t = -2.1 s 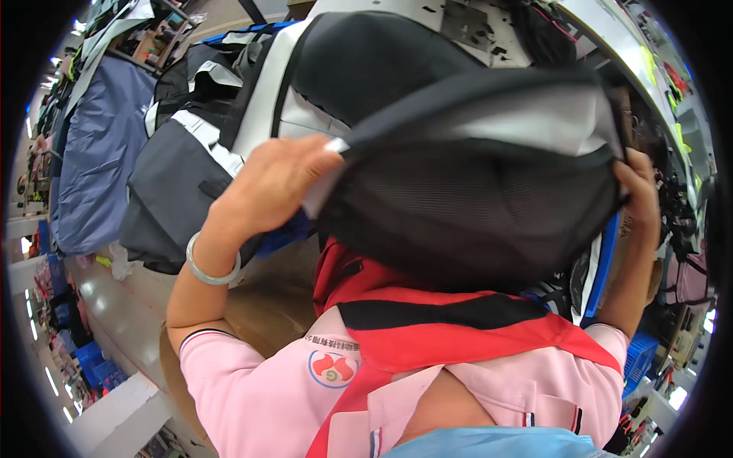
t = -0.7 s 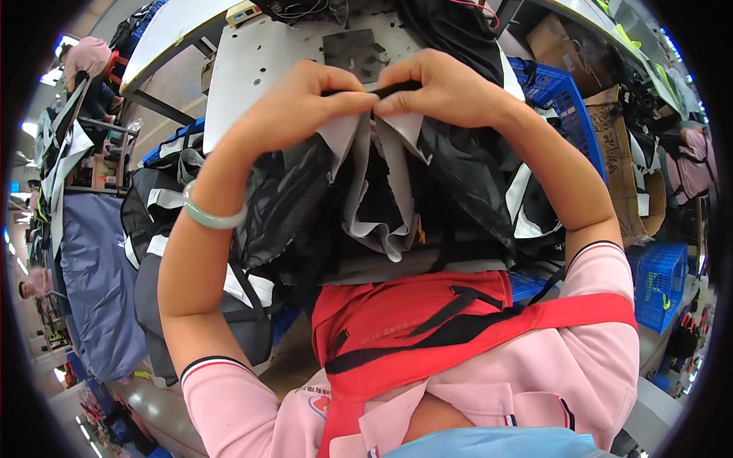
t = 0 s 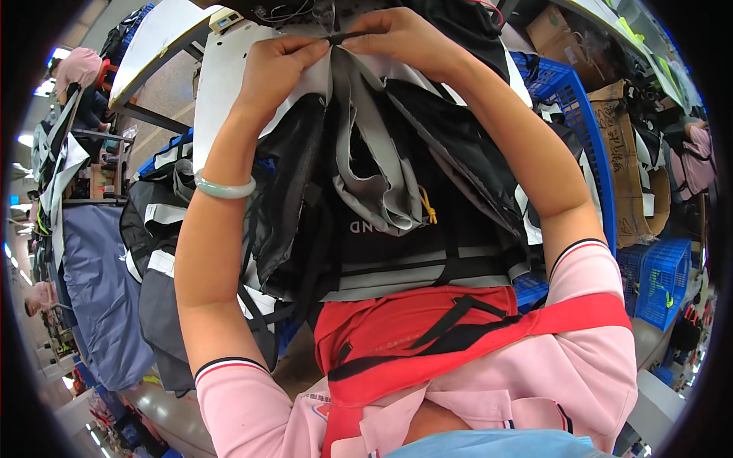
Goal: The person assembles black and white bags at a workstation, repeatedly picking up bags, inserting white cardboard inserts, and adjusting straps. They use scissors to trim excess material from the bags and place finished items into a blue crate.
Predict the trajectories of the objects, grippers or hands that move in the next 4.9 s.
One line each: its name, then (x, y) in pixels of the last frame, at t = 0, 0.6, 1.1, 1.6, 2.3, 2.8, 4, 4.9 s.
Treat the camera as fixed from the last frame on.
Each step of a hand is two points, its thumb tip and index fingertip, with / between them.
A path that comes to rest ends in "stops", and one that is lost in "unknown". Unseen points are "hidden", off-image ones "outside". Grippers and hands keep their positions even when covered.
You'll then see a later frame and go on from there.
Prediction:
black and white bag with mesh pocket (first): (384, 183) (376, 193) (330, 245) (360, 288) (474, 343) (519, 266) (489, 174) (598, 187)
black and white bag with mesh pocket (second): (183, 292) (183, 292) (183, 292) (183, 292) (214, 399) (253, 308) (272, 233) (266, 289)
left hand: (321, 47)/(321, 47) (293, 43)/(299, 39) (504, 250)/(509, 241) (280, 285)/(273, 268) (392, 381)/(396, 359) (337, 119)/(339, 97) (324, 52)/(320, 46) (374, 220)/(371, 210)
right hand: (348, 49)/(343, 46) (363, 25)/(354, 31) (420, 182)/(385, 156) (539, 192)/(528, 160) (443, 365)/(439, 337) (403, 132)/(409, 96) (370, 42)/(376, 33) unknown

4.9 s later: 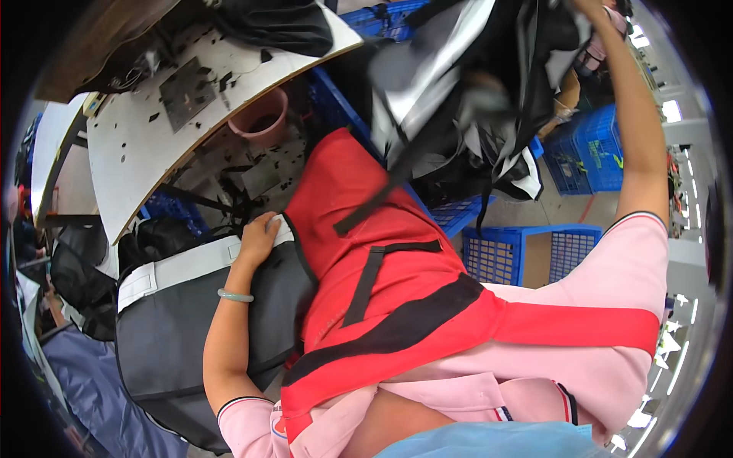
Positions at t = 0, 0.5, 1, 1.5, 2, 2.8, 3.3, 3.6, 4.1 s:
black and white bag with mesh pocket (first): (481, 86) (452, 72) (417, 59) (403, 33) stops
black and white bag with mesh pocket (second): (212, 321) (212, 321) (219, 333) (208, 330) (209, 318) (206, 306) (193, 317) (248, 304) (244, 342)
left hand: (278, 217)/(274, 210) (275, 217)/(270, 213) (247, 230)/(241, 212) (121, 317)/(105, 305) (183, 406)/(181, 393) (126, 345)/(128, 324) (113, 390)/(112, 373) (122, 357)/(126, 352) (167, 340)/(135, 325)

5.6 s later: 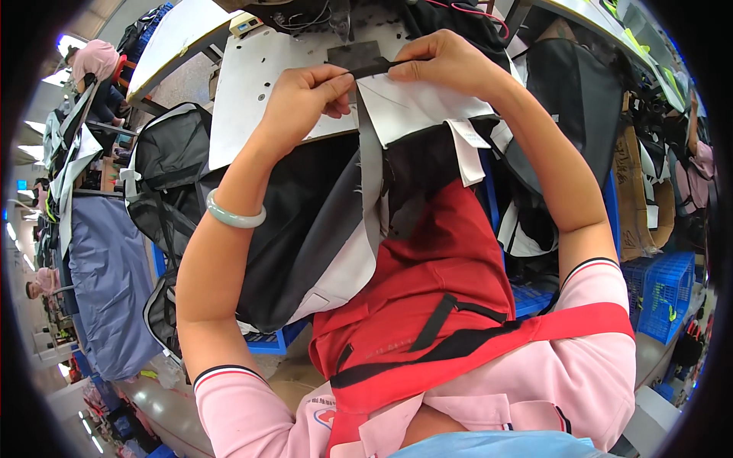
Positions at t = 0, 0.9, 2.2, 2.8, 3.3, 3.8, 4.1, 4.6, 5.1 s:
black and white bag with mesh pocket (second): (355, 195) (344, 215) (319, 256) (356, 295) (384, 235) (356, 185) (360, 176) (352, 161) (347, 166)
left hand: (349, 77)/(354, 87) (286, 70)/(284, 39) (290, 336)/(311, 343) (401, 423)/(411, 407) (330, 191)/(339, 166) (341, 88)/(338, 82) (337, 79)/(336, 80) (334, 53)/(331, 50) (330, 59)/(331, 52)
right hand: (395, 77)/(399, 75) (408, 46)/(411, 53) (456, 117)/(457, 103) (355, 372)/(325, 350) (332, 239)/(334, 220) (351, 69)/(351, 71) (356, 62)/(356, 71) (354, 38)/(353, 49) (382, 38)/(377, 38)

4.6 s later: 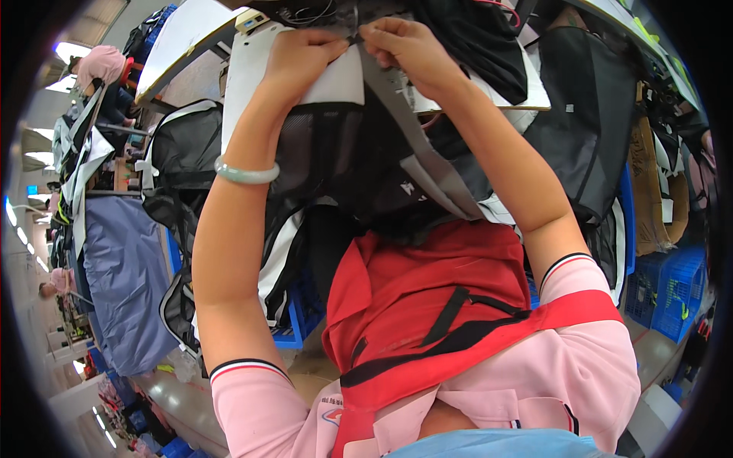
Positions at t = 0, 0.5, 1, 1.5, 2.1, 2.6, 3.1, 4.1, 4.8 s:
black and white bag with mesh pocket (second): (366, 155) (361, 160) (379, 225) (377, 213) (412, 273) (374, 314) (416, 295) (495, 221) (484, 199)
black and white bag with mesh pocket (third): (235, 275) (235, 275) (235, 275) (235, 275) (235, 275) (235, 275) (235, 275) (269, 272) (263, 228)
left hand: (343, 46)/(340, 43) (340, 52)/(340, 45) (515, 306)/(514, 301) (500, 320)/(503, 314) (262, 209)/(271, 195) (362, 405)/(339, 402) (355, 348)/(355, 336) (336, 170)/(354, 128) (361, 111)/(354, 80)
right hand: (362, 30)/(362, 41) (391, 29)/(386, 29) (327, 185)/(306, 158) (370, 154)/(379, 142) (481, 285)/(497, 269) (599, 224)/(581, 191) (428, 302)/(406, 295) (439, 128)/(433, 119) (428, 77)/(435, 74)

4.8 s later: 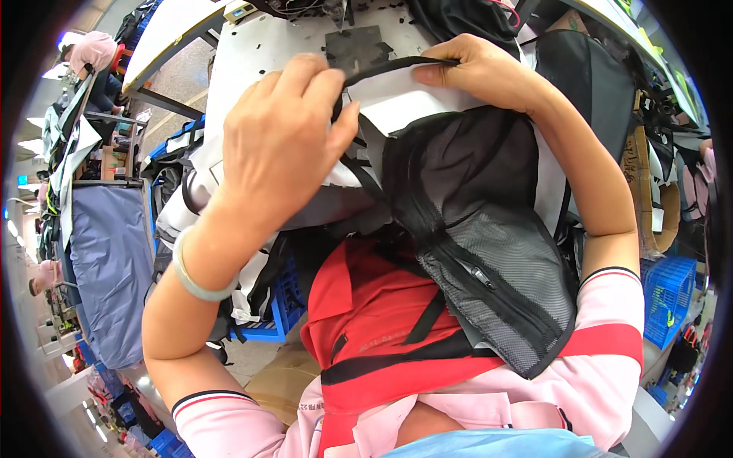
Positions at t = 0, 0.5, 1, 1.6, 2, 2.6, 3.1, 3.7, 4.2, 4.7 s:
black and white bag with mesh pocket (second): (470, 206) (479, 227) (477, 209) (464, 195) (458, 198) (454, 202) (557, 229) (599, 235) (565, 219) (551, 207)
black and white bag with mesh pocket (third): (240, 229) (248, 213) (244, 190) (252, 184) (247, 184) (240, 192) (241, 245) (244, 248) (248, 246) (251, 239)
left hand: (343, 110)/(337, 77) (356, 172)/(299, 132) (313, 90)/(316, 81) (309, 57)/(313, 56) (304, 50)/(309, 51) (285, 55)/(291, 53) (269, 263)/(276, 248) (312, 243)/(317, 230) (322, 248)/(324, 233) (342, 247)/(345, 232)
right hand: (418, 75)/(426, 72) (428, 92)/(426, 85) (425, 63)/(420, 59) (405, 49)/(406, 46) (402, 41)/(406, 40) (411, 39)/(411, 34) unknown

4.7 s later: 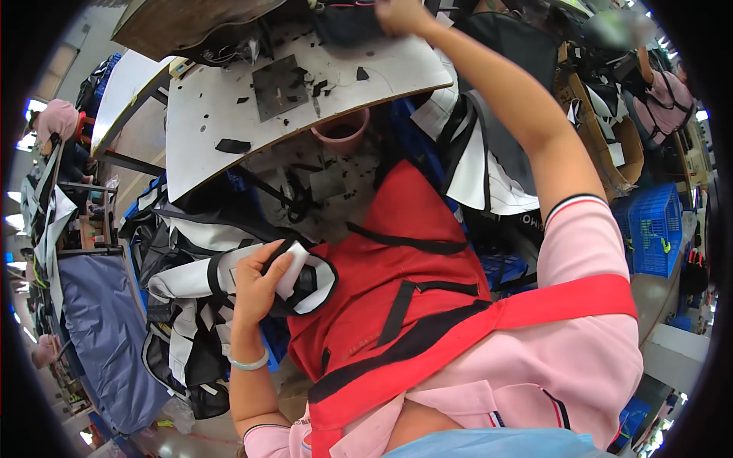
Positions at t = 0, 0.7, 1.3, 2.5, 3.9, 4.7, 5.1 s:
black and white bag with mesh pocket (third): (223, 281) (217, 280) (212, 273) (210, 217) (245, 288) (291, 266) (284, 253)
black-handled scissors: hidden (346, 44) (333, 169) (371, 34) stops
black fabric pouch with pink cord: (349, 23) (331, 20) (331, 20) (331, 20) (331, 20) (331, 20) hidden
left hand: (291, 255)/(292, 243) (289, 251)/(290, 239) (253, 222)/(257, 206) (228, 101)/(231, 95) (366, 316)/(359, 310) (293, 314)/(293, 311) (286, 249)/(291, 235)
right hand: (381, 16)/(384, 20) (358, 50)/(363, 34) (357, 196)/(346, 180) (297, 117)/(296, 118) (257, 226)/(246, 204) (441, 146)/(413, 150) (334, 234)/(307, 211)

